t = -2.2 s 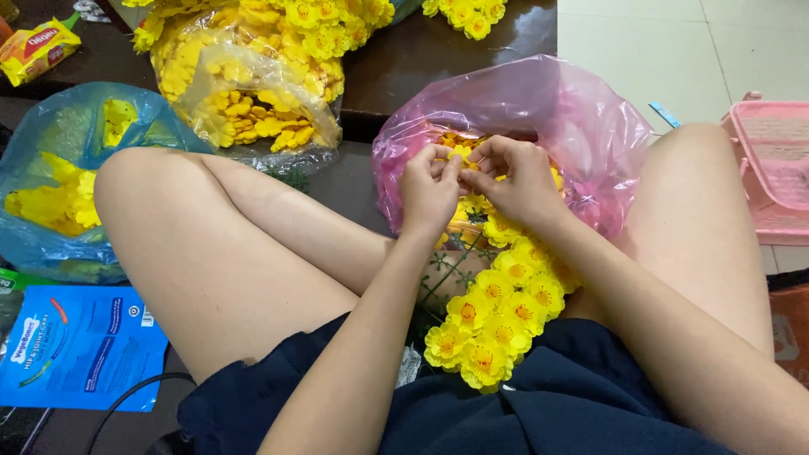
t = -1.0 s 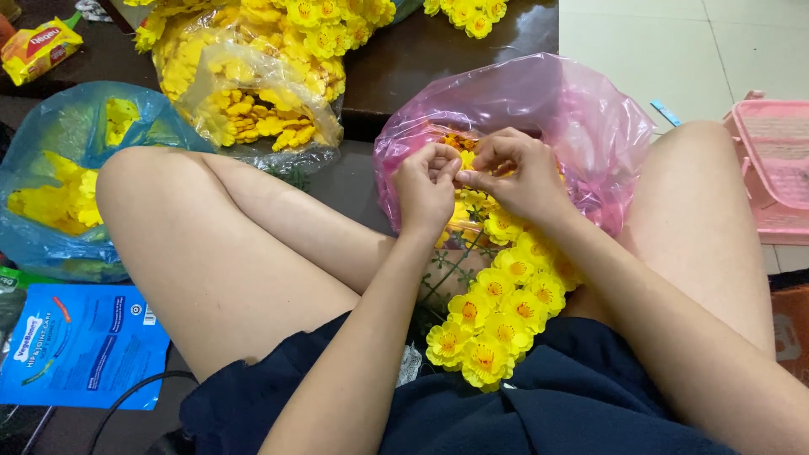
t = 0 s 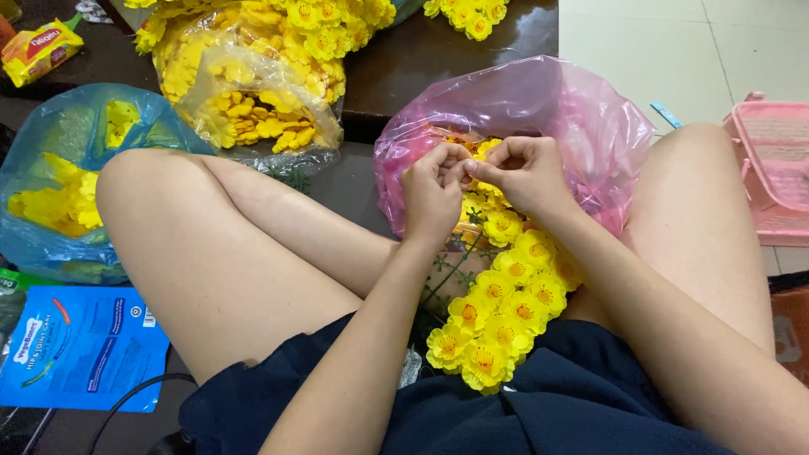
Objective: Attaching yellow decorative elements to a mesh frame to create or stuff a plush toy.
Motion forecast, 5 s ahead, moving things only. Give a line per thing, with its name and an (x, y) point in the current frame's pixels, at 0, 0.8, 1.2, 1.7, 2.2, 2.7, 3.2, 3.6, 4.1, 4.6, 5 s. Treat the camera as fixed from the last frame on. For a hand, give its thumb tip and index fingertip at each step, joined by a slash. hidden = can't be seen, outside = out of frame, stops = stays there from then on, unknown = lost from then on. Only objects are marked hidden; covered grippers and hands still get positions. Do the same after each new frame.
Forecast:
small yellow blossom with stamen: (466, 164) (532, 133) (536, 130) (530, 135) (514, 140) (500, 139) (511, 129) (521, 122) (494, 144) (524, 124) (518, 133)
yellow fabric petal layer: hidden hidden (457, 160) (450, 156) (452, 166) (474, 171) (478, 164) (492, 157) (476, 185) (486, 153) (480, 158)
left hand: (459, 164)/(470, 160) (460, 229)/(456, 201) (472, 169)/(447, 149) (456, 159)/(447, 148) (458, 165)/(451, 160) (462, 156)/(470, 173) (471, 153)/(477, 156) (466, 175)/(474, 168) (459, 172)/(459, 171) (448, 168)/(449, 160) (458, 155)/(463, 150)
right hand: (469, 170)/(485, 169) (519, 137)/(525, 133) (519, 132)/(523, 130) (515, 135)/(518, 137) (498, 147)/(508, 138) (483, 173)/(490, 126) (488, 157)/(501, 116) (501, 147)/(516, 108) (479, 172)/(485, 130) (498, 144)/(517, 112) (489, 152)/(515, 123)

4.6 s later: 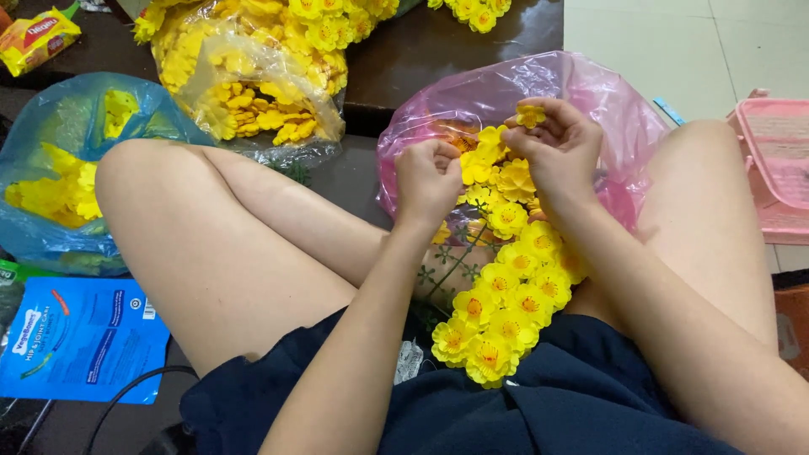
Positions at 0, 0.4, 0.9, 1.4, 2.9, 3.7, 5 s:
small yellow blossom with stamen: (530, 115) (524, 124) (501, 137) (509, 140) (518, 131) (517, 130) (471, 152)
yellow fabric petal layer: (490, 144) (485, 149) (471, 159) (476, 153) (479, 148) (477, 152) (470, 142)
left hand: (452, 160)/(453, 152) (463, 146)/(468, 141) (462, 157)/(454, 145) (482, 158)/(462, 140) (432, 139)/(443, 130) (486, 159)/(479, 156) (458, 143)/(459, 134)
right hand: (503, 135)/(523, 102) (494, 143)/(521, 114) (481, 170)/(499, 129) (482, 167)/(503, 137) (494, 153)/(513, 128) (490, 156)/(513, 123) (471, 161)/(471, 147)

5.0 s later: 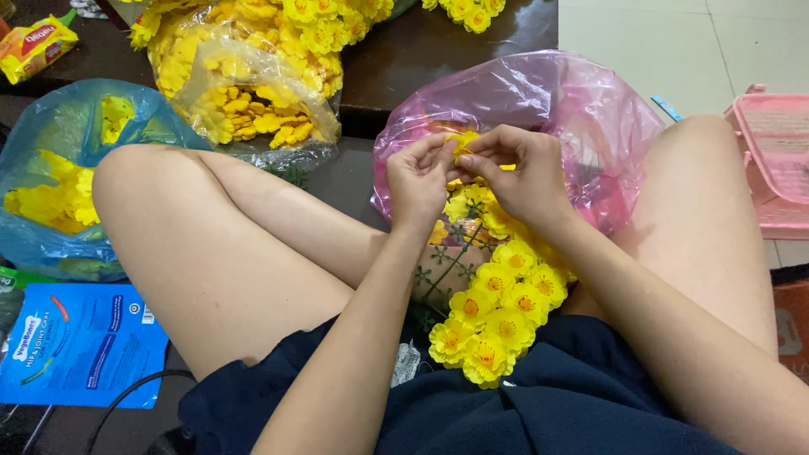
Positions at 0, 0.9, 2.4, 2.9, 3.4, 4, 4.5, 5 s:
small yellow blossom with stamen: (464, 152) (461, 154) (462, 147) (463, 151) (465, 150) (468, 144) (467, 146) (505, 125)
left hand: (452, 142)/(453, 134) (450, 149)/(455, 140) (448, 144)/(453, 136) (450, 150)/(458, 141) (455, 150)/(462, 144) (456, 147)/(465, 145) (452, 152)/(445, 134) (430, 163)/(431, 150)
right hand: (465, 160)/(464, 146) (466, 163)/(470, 151) (468, 154)/(466, 150) (473, 156)/(472, 150) (471, 156)/(473, 147) (471, 152)/(479, 142) (468, 144)/(471, 134) (497, 127)/(504, 118)

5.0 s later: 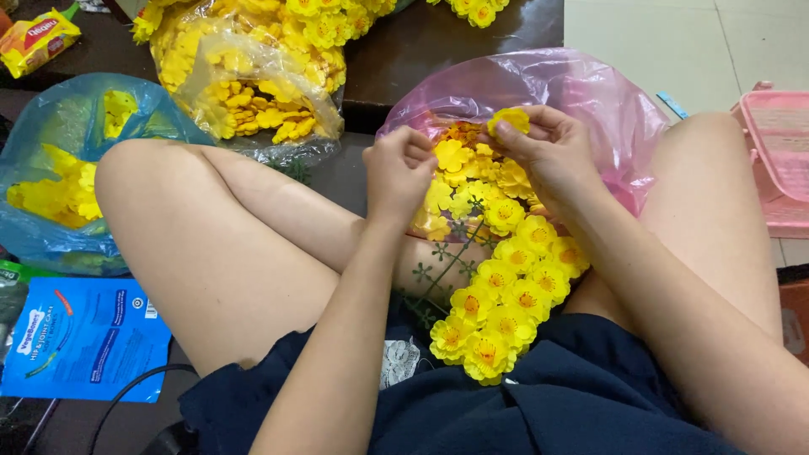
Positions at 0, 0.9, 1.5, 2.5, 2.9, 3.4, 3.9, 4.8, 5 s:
small yellow blossom with stamen: (508, 123) (482, 144) (493, 139) (501, 125) (461, 157) (464, 156) (467, 159) (476, 151) (479, 152)
yellow fabric petal layer: (451, 155) (439, 166) (463, 167) (454, 142) (449, 137) (459, 145) (463, 155) hidden hidden
left hand: (432, 161)/(433, 148) (464, 194)/(439, 156) (473, 196)/(463, 143) (452, 137)/(443, 135) (444, 137)/(439, 130) (449, 141)/(454, 137) (459, 153)/(462, 148) (455, 158)/(459, 127) (459, 154)/(460, 130)
right hand: (501, 124)/(507, 115) (464, 179)/(477, 135) (474, 166)/(491, 130) (486, 129)/(496, 117) (458, 166)/(466, 146) (463, 165)/(468, 147) (468, 171)/(474, 158) (468, 168)/(484, 120) (469, 164)/(476, 140)

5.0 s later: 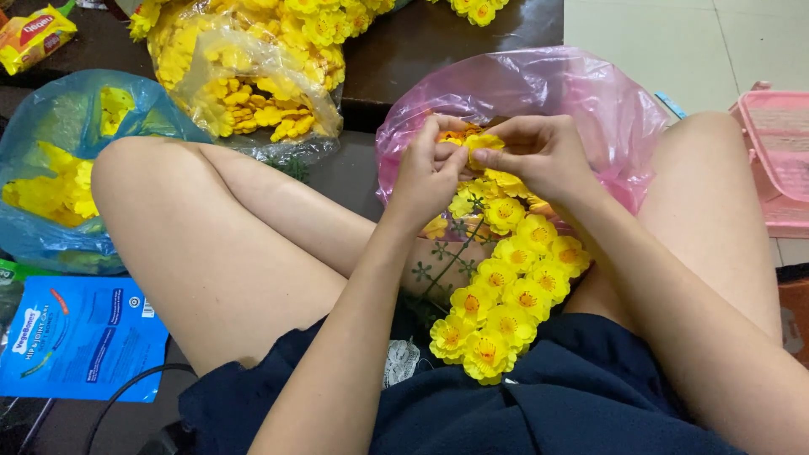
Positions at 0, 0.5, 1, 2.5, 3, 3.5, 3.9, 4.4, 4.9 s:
green plastic branch with yellow blossoms: (498, 289) (496, 282) (494, 272) (515, 275) (525, 283) stops
small yellow blossom with stamen: (483, 149) (484, 165) (474, 181) (508, 179) (535, 204) (517, 200) stops
left hand: (462, 151)/(463, 126) (471, 195)/(468, 183) (457, 183)/(457, 172) (485, 186)/(487, 170) (506, 212)/(513, 201) (427, 181)/(425, 172) (438, 184)/(448, 178) (459, 208)/(459, 195) (474, 171)/(454, 173)
right hand: (472, 161)/(480, 137) (488, 177)/(494, 157) (479, 190)/(484, 171) (491, 144)/(500, 142) (456, 128)/(457, 119) (471, 138)/(471, 133) (509, 153)/(505, 152) (511, 161)/(508, 152) (498, 164)/(499, 155)

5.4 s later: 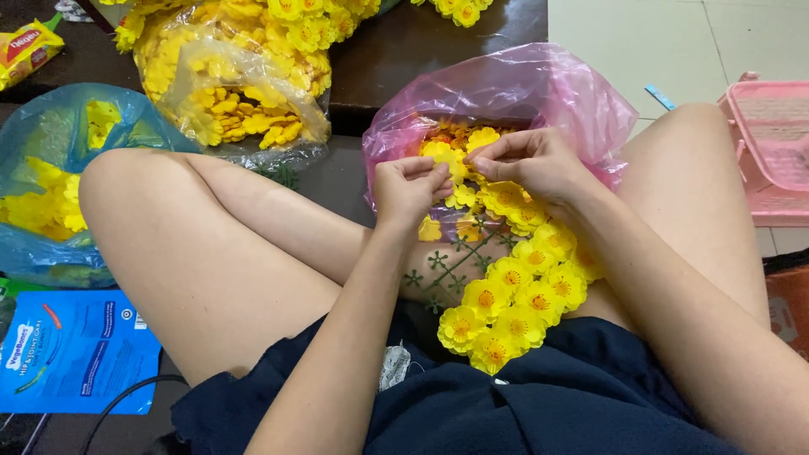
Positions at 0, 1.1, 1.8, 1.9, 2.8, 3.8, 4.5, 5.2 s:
small yellow blossom with stamen: (453, 169) (459, 166) (482, 150) (481, 149) (477, 143) (453, 162) (451, 157) (461, 150)
yellow fabric petal layer: hidden hidden (437, 161) (437, 158) (440, 156) (455, 148) (449, 151) (462, 144)
left hand: (443, 164)/(430, 162) (455, 176)/(449, 158) (445, 182)/(425, 174) (446, 177)/(430, 171) (444, 185)/(442, 148) (440, 147)/(441, 142) (444, 144)/(449, 141) (449, 149)/(451, 143)
right hand: (473, 169)/(476, 160) (469, 173)/(474, 163) (482, 164)/(488, 139) (477, 165)/(484, 143) (482, 151)/(487, 145) (452, 176)/(455, 155) (457, 164)/(457, 148) (456, 160)/(467, 141)

